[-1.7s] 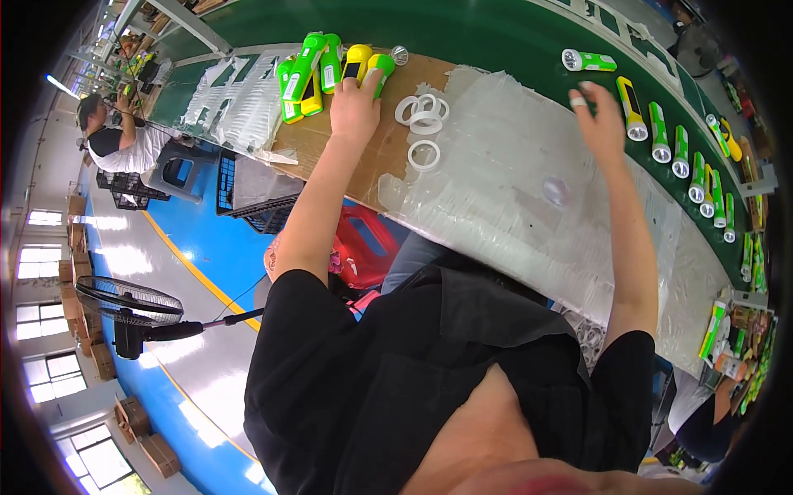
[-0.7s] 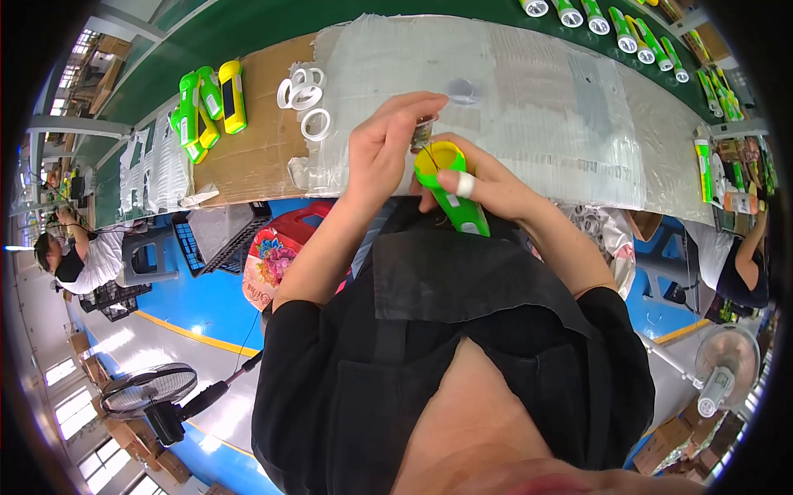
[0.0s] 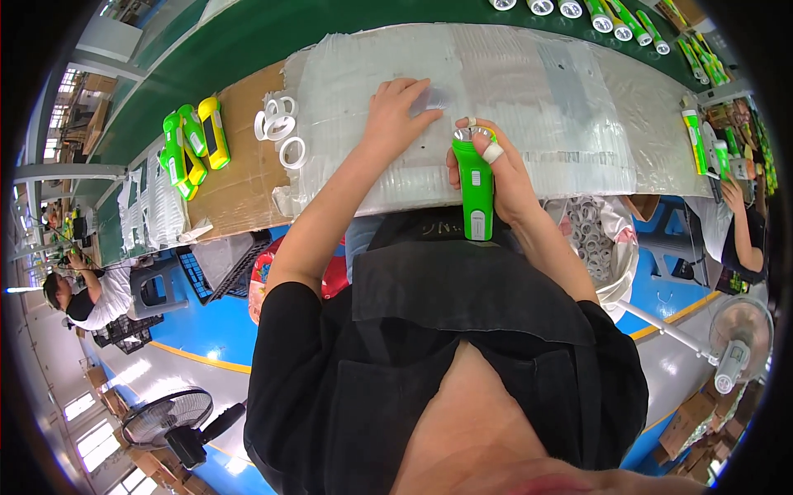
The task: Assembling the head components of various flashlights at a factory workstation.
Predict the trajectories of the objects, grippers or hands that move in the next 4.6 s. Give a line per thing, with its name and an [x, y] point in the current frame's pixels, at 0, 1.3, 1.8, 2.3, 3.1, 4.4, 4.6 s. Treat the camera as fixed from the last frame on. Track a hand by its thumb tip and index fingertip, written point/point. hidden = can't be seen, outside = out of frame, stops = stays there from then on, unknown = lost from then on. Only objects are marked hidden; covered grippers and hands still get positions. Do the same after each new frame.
green and yellow flashlight: [475, 183] [368, 131] [362, 137] [377, 133] [399, 134] [396, 139] [390, 121]
white plastic ring: [292, 152] [293, 151] [335, 95] [384, 90] [408, 82] [415, 93] [437, 78]
clear round lens: [430, 97] [388, 84] [390, 85] [392, 86] [415, 75] [427, 84] [461, 72]
left hand: [435, 111]/[426, 81] [318, 146]/[290, 133] [354, 123]/[342, 98] [401, 127]/[380, 88] [438, 108]/[411, 80] [437, 114]/[418, 65] [422, 181]/[417, 66]
right hand: [480, 129]/[456, 124] [375, 97]/[362, 79] [357, 106]/[345, 85] [415, 102]/[400, 63] [421, 111]/[433, 62] [421, 96]/[430, 64] [444, 102]/[433, 50]

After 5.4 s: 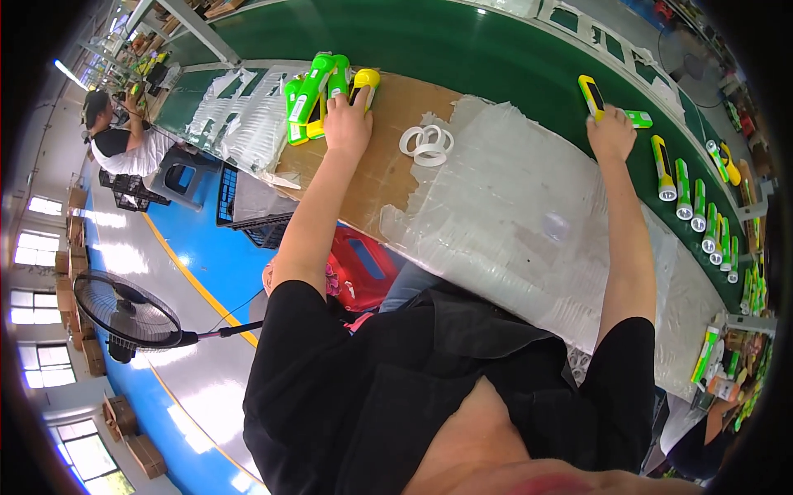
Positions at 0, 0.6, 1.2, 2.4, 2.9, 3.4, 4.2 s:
green and yellow flashlight: [592, 99] [628, 151] stops
green and yellow flashlight: [362, 92] [559, 248] [537, 321] [544, 309] [521, 266] [522, 224] [527, 229]
white plastic ring: [628, 215] [637, 176] stops
white plastic ring: [430, 156] [430, 156] [430, 156] [430, 156] [430, 156] [430, 176] [518, 170]
clear round lens: hidden hidden hidden [546, 262] [525, 221] [530, 183] hidden
left hand: [371, 110]/[366, 82] [524, 199]/[522, 163] [550, 250]/[557, 263] [532, 261]/[556, 247] [496, 212]/[510, 188] [436, 179]/[429, 165] [509, 197]/[516, 173]
right hand: [590, 111]/[607, 104] [562, 210]/[554, 193] [533, 272]/[521, 248] [544, 267]/[532, 245] [524, 225]/[513, 199] [524, 186]/[521, 162] [521, 178]/[522, 150]

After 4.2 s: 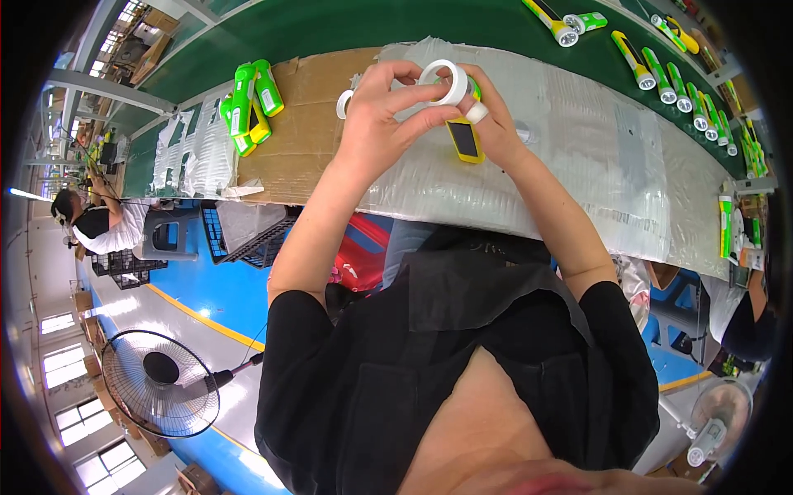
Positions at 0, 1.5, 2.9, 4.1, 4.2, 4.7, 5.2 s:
green and yellow flashlight: [465, 130] [481, 144] [496, 55] [560, 33] stops
green and yellow flashlight: [242, 99] [242, 99] [242, 99] [506, 189] [501, 206] [499, 224] [546, 215]
white plastic ring: [442, 84] [504, 77] [526, 47] [572, 46] stops
left hand: [449, 116]/[446, 90] [516, 113]/[498, 84] [491, 85]/[489, 46] [458, 77]/[487, 88] [481, 79]/[528, 107] [521, 178]/[542, 163] [513, 142]/[511, 107]
right hand: [455, 94]/[447, 69] [495, 93]/[529, 73] [519, 32]/[514, 28] [514, 159]/[490, 144] [517, 180]/[478, 167] [512, 170]/[489, 155] [571, 171]/[547, 156]

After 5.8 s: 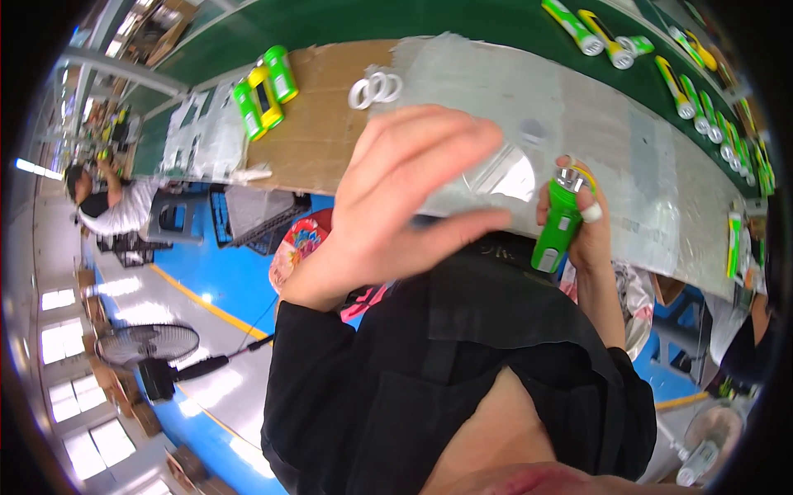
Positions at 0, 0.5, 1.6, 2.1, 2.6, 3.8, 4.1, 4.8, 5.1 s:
green and yellow flashlight: [560, 223] [512, 219] [500, 206] [474, 184] [473, 127] [497, 135] stops
white plastic ring: [362, 94] [362, 94] [362, 94] [362, 94] [356, 94] [511, 103] [514, 102] [517, 92] [519, 91]
clear round lens: [499, 177] [487, 191] [492, 163] [480, 127] [469, 98] [513, 103] [516, 101] hidden hidden
left hand: [485, 203]/[494, 134] [481, 235]/[479, 146] [479, 170]/[502, 143] [457, 142]/[482, 120] [370, 99]/[354, 70] [516, 143]/[511, 101] [524, 141]/[512, 101] [530, 127]/[513, 94] [532, 125]/[515, 93]
right hand: [585, 183]/[555, 158] [520, 200]/[493, 157] [493, 174]/[468, 161] [468, 145]/[448, 119] [458, 108]/[449, 87] [532, 124]/[516, 86] [521, 125]/[532, 99] [516, 101]/[550, 84] [520, 105]/[554, 88]

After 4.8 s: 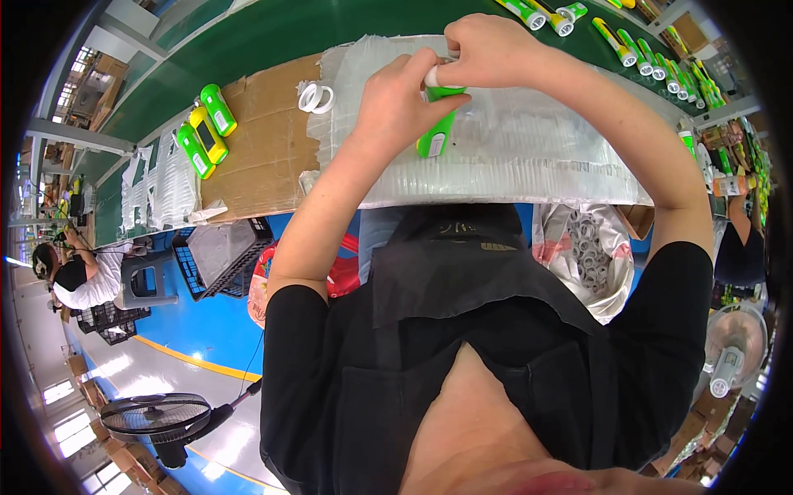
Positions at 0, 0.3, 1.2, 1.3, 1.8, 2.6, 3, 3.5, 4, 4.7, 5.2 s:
green and yellow flashlight: [439, 118] [440, 118] [440, 115] [440, 107] [439, 54] [507, 7] stops
green and yellow flashlight: [218, 110] [218, 110] [218, 110] [218, 110] [218, 110] [233, 87] [415, 102] [470, 167] [496, 166] [482, 159] [421, 120]
white plastic ring: [444, 72] [446, 72] [457, 70] [459, 65] [450, 36] [519, 14] stops
clear round lens: hidden hidden hidden hidden hidden hidden hidden hidden hidden [466, 118] [417, 87]
left hand: [461, 98]/[439, 71] [463, 96]/[440, 70] [463, 100]/[445, 62] [465, 117]/[442, 42] [432, 85]/[419, 56] [250, 96]/[234, 76] [391, 120]/[370, 91] [438, 77]/[469, 93] [472, 109]/[462, 82] [457, 125]/[472, 106] [371, 88]/[362, 64]
right hand: [443, 77]/[472, 55] [448, 80]/[477, 58] [445, 76]/[464, 56] [455, 81]/[473, 59] [447, 28]/[441, 23] [394, 48]/[385, 43] [414, 58]/[393, 58] [472, 139]/[440, 133] [503, 119]/[478, 113] [470, 123]/[447, 117] [419, 87]/[400, 78]

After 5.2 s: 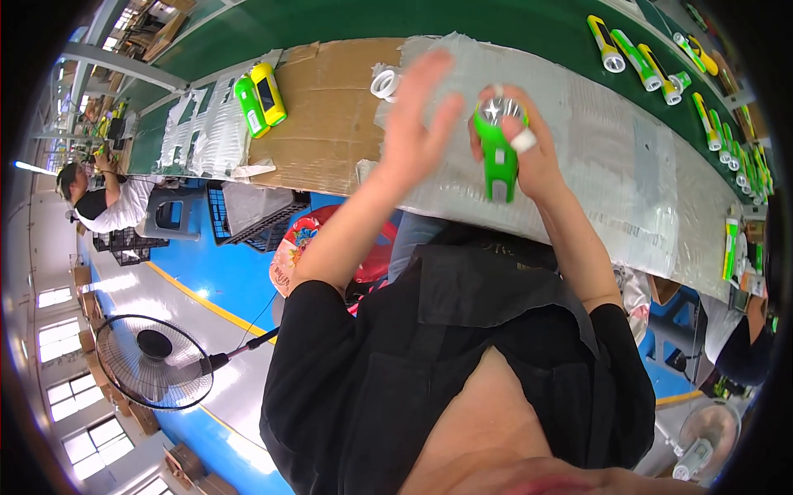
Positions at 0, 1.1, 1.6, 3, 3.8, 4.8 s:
green and yellow flashlight: [499, 151] [512, 136] [522, 141] [534, 134] [594, 36] [626, 64]
green and yellow flashlight: [268, 94] [268, 94] [268, 94] [268, 94] [268, 79] [534, 218]
white plastic ring: [384, 84] [498, 92] [534, 105] [568, 109] hidden [629, 72]
clear round lens: [501, 111] [504, 94] [535, 103] [568, 110] hidden hidden
left hand: [453, 97]/[449, 68] [504, 128]/[505, 94] [540, 141]/[531, 103] [548, 146]/[544, 57] [291, 94]/[272, 71] [527, 103]/[555, 108]
right hand: [503, 113]/[485, 95] [513, 110]/[511, 67] [544, 128]/[537, 96] [564, 122]/[565, 91] [603, 41]/[618, 46] [551, 189]/[507, 168]

